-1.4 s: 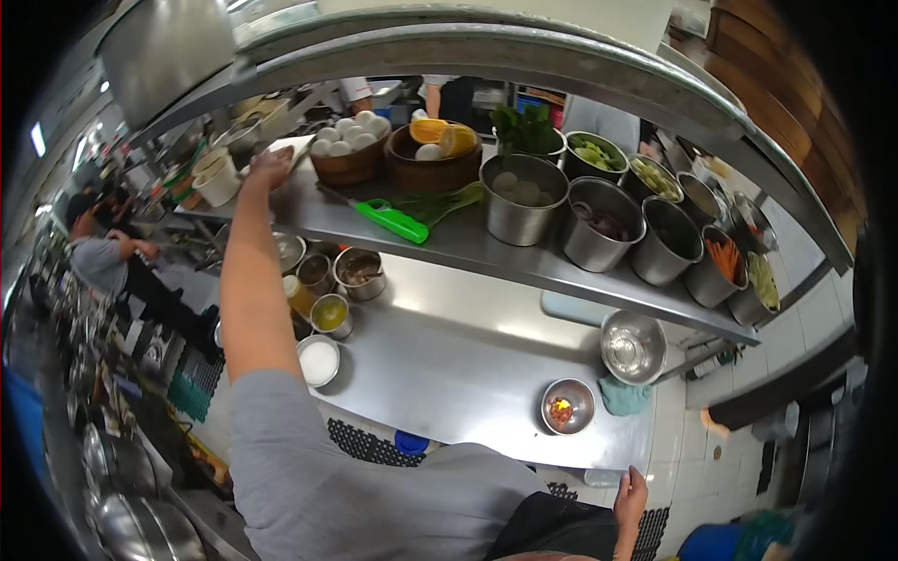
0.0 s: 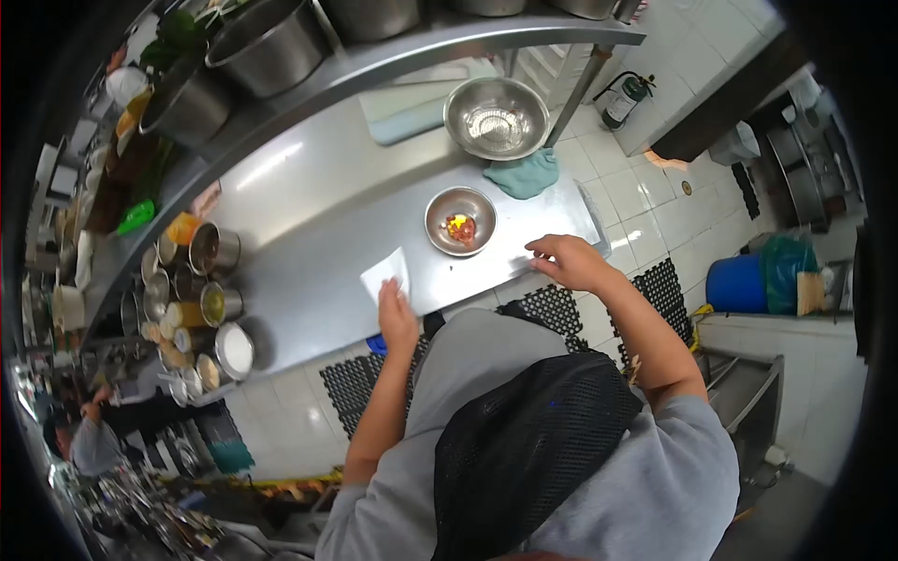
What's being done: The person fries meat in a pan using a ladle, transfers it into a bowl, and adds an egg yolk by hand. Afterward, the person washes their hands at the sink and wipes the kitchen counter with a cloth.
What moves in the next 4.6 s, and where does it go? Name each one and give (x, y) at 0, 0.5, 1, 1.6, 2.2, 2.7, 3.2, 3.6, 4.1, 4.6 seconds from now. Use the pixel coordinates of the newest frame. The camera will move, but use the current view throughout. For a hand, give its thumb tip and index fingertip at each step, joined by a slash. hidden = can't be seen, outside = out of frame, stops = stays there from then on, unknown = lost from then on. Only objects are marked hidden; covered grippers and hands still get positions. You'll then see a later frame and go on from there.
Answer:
small steel bowl with meat and egg yolk: (460, 222) (460, 222) (460, 222) (460, 222) (460, 222) (460, 222) (460, 222) (460, 222) (446, 235) (308, 386)
white paper napkin: (384, 275) (483, 265) (494, 263) (484, 281) (508, 208) (508, 214) (526, 244) (600, 215) (569, 207) (387, 217)
left hand: (397, 295)/(392, 281) (493, 271)/(488, 265) (503, 278)/(486, 259) (412, 379)/(410, 379) (421, 416)/(423, 419) (411, 419)/(414, 421) (418, 404)/(421, 409) (448, 295)/(449, 303) (428, 261)/(427, 261) (319, 415)/(319, 411)
right hand: (535, 265)/(530, 253) (615, 298)/(611, 290) (525, 285)/(506, 278) (499, 284)/(485, 273) (519, 204)/(516, 201) (513, 226)/(513, 222) (544, 251)/(542, 237) (603, 223)/(601, 217) (567, 225)/(566, 217) (393, 231)/(396, 229)

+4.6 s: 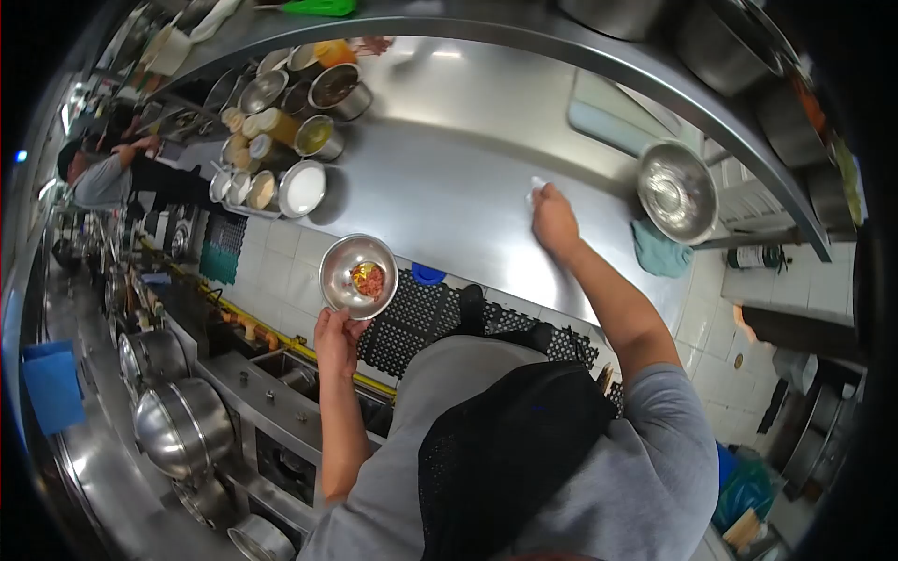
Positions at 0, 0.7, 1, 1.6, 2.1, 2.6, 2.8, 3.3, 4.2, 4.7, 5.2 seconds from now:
small steel bowl with meat and egg yolk: (358, 276) (436, 205) (511, 208) (548, 235) (532, 257) (531, 260) (535, 259) (563, 249) outside stops
white paper napkin: (536, 188) (626, 406) hidden hidden hidden hidden hidden hidden hidden hidden hidden
teal cloth: (659, 250) (659, 250) (659, 250) (659, 250) (661, 249) (640, 259) stops
left hand: (346, 307)/(347, 303) (403, 221)/(405, 223) (479, 211)/(479, 215) (524, 250)/(524, 253) (520, 301)/(519, 307) (503, 279)/(493, 257) (504, 291)/(510, 268) (501, 296)/(494, 256) (607, 3)/outside (441, 333)/(441, 334) (440, 345)/(435, 349)
right hand: (533, 204)/(534, 204) (626, 409)/(626, 411) (590, 444)/(591, 444) (690, 344)/(700, 333) (640, 267)/(654, 245) (623, 287)/(632, 282) stops

